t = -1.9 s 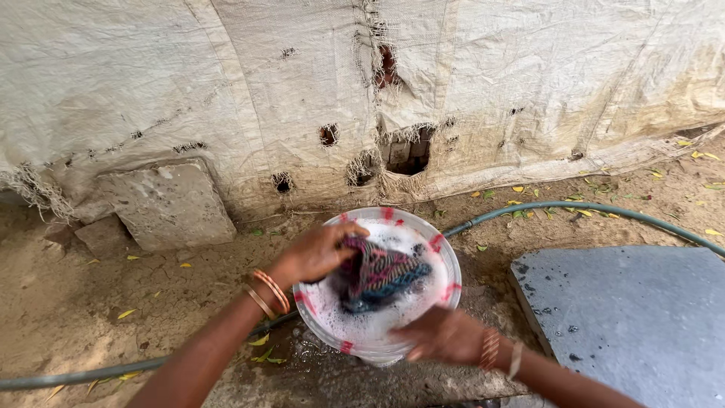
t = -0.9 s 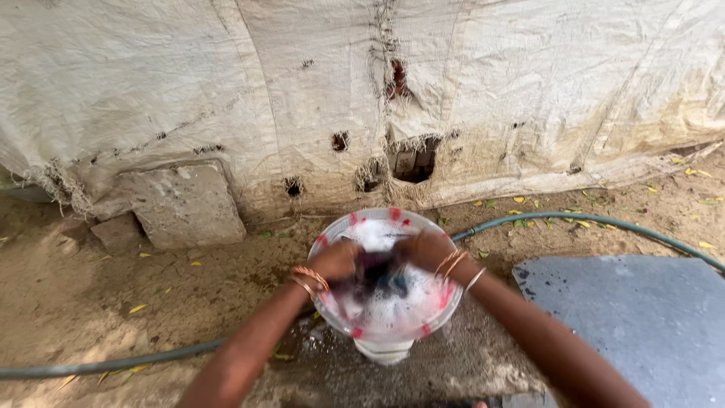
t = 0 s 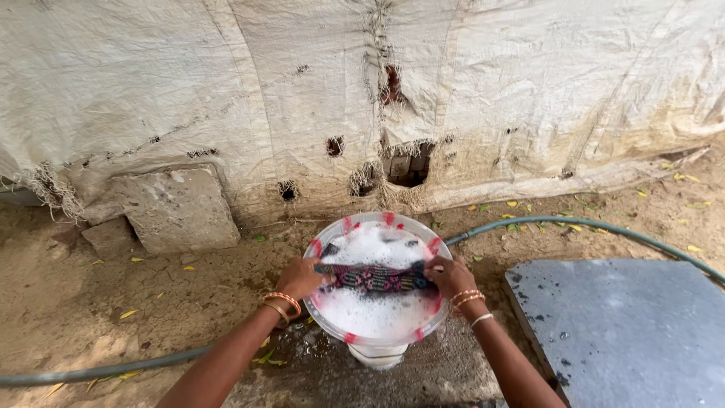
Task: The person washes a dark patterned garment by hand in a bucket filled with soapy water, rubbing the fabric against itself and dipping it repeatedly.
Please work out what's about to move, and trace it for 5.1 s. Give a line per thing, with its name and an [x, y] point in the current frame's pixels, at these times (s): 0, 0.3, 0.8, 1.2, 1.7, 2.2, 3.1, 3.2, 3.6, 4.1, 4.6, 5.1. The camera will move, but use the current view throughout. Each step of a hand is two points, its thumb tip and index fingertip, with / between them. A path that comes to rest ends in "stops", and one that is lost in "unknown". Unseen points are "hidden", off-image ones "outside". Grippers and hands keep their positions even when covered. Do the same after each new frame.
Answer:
dark patterned garment: [376, 279] [374, 272] [375, 273] [376, 271] [376, 269] [375, 274] [377, 247] [377, 256] [381, 286] [381, 249] [391, 136] [382, 241]
left hand: [333, 282]/[320, 268] [329, 268]/[320, 256] [328, 264]/[323, 252] [328, 265]/[322, 253] [327, 264]/[321, 251] [346, 286]/[346, 262] [343, 218]/[339, 207] [345, 232]/[349, 221] [363, 282]/[365, 267] [336, 219]/[341, 209] outside [348, 191]/[361, 187]
right hand: [425, 274]/[427, 263] [421, 285]/[425, 259] [450, 271]/[431, 258] [452, 272]/[431, 254] [452, 269]/[434, 253] [394, 288]/[384, 246] [413, 247]/[408, 207] [406, 271]/[400, 230] [403, 307]/[394, 282] [422, 238]/[428, 212] outside [405, 194]/[396, 181]

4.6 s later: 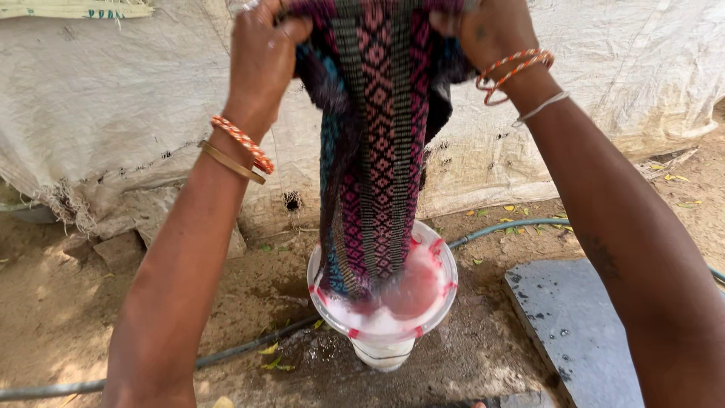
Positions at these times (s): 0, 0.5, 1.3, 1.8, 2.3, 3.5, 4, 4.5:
dark patterned garment: [376, 142] [375, 242] [379, 278] [389, 211] [395, 147] [389, 273] [379, 271] [389, 275]
left hand: [308, 26]/[316, 8] [343, 197]/[355, 193] [360, 269]/[372, 263] [344, 150]/[338, 155] [313, 20]/[314, 25] [372, 273]/[376, 245] [414, 275]/[406, 259] [392, 254]/[394, 247]
right hand: [445, 13]/[443, 4] [395, 200]/[386, 188] [385, 272]/[386, 252] [425, 149]/[424, 137] [450, 23]/[449, 12] [416, 265]/[427, 235] [419, 266]/[419, 241] [405, 266]/[400, 261]

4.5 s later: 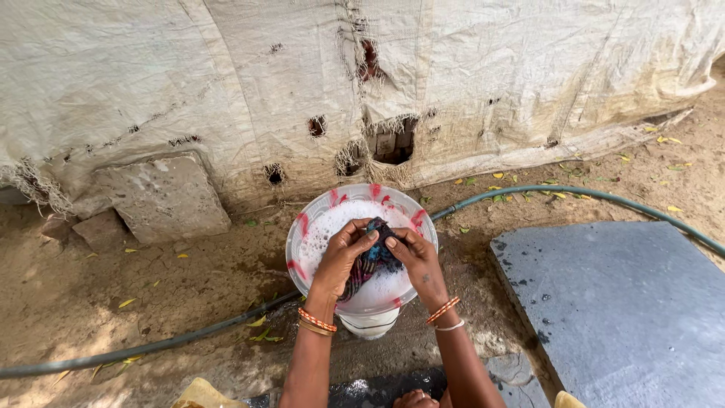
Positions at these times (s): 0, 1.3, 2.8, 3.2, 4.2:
dark patterned garment: [373, 254] [365, 265] [367, 271] stops
left hand: [373, 233]/[377, 224] [364, 252]/[367, 245] [368, 264]/[369, 245] [366, 265]/[368, 244] [370, 271]/[367, 242]
right hand: [389, 244]/[385, 238] [375, 248]/[377, 244] [377, 250]/[381, 247] [367, 263]/[377, 247] [381, 259]/[376, 243]

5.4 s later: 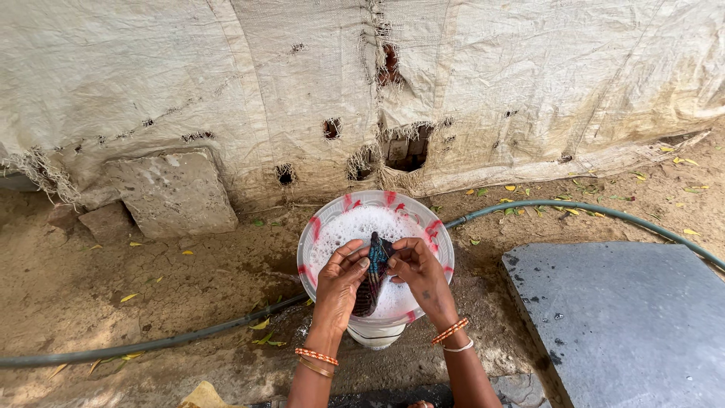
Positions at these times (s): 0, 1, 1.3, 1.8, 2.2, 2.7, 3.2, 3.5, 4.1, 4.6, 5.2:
dark patterned garment: [373, 272] [373, 278] [377, 286] [367, 261] [367, 257] [370, 260] [365, 278] [379, 276] stops
left hand: [365, 262]/[360, 243] [367, 269]/[368, 248] [383, 275]/[385, 255] [336, 246]/[331, 233] [342, 247]/[330, 232] [346, 249]/[344, 234] [359, 263]/[349, 238] [386, 274]/[370, 234] [375, 267]/[363, 239] [373, 268]/[367, 248] [379, 267]/[374, 246]
right hand: [392, 261]/[395, 249] [389, 258]/[389, 253] [380, 262]/[378, 256] [366, 277]/[364, 263] [349, 282]/[359, 273] [352, 284]/[365, 267] [385, 263]/[385, 243] [387, 260]/[386, 254] [388, 256]/[383, 256] [391, 260]/[387, 265] [391, 260]/[388, 268]

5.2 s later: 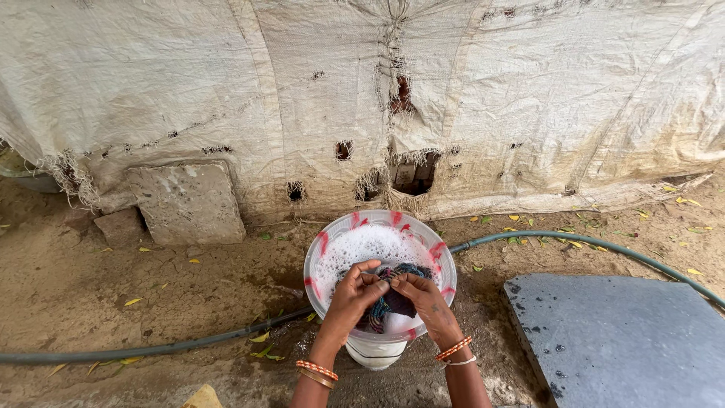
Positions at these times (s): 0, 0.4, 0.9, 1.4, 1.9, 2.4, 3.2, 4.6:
left hand: [384, 286]/[380, 265] [377, 287]/[369, 260] [372, 283]/[372, 263] [363, 268]/[374, 262] [386, 286]/[374, 260] [349, 268]/[354, 258] [365, 284]/[373, 275] [380, 286]/[383, 268]

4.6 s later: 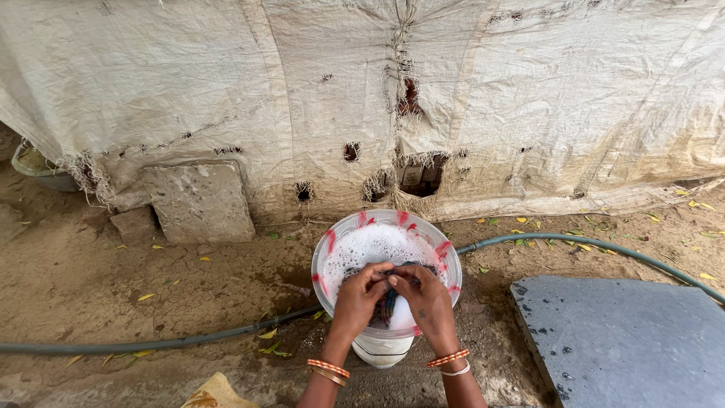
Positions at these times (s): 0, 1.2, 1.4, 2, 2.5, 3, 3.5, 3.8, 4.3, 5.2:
right hand: [394, 281]/[399, 274] [403, 271]/[404, 261] [401, 273]/[405, 260] [399, 274]/[396, 277] [394, 279]/[398, 274] [395, 275]/[395, 270] [402, 272]/[401, 280] [405, 270]/[399, 276] [400, 272]/[401, 261] [403, 274]/[403, 265]

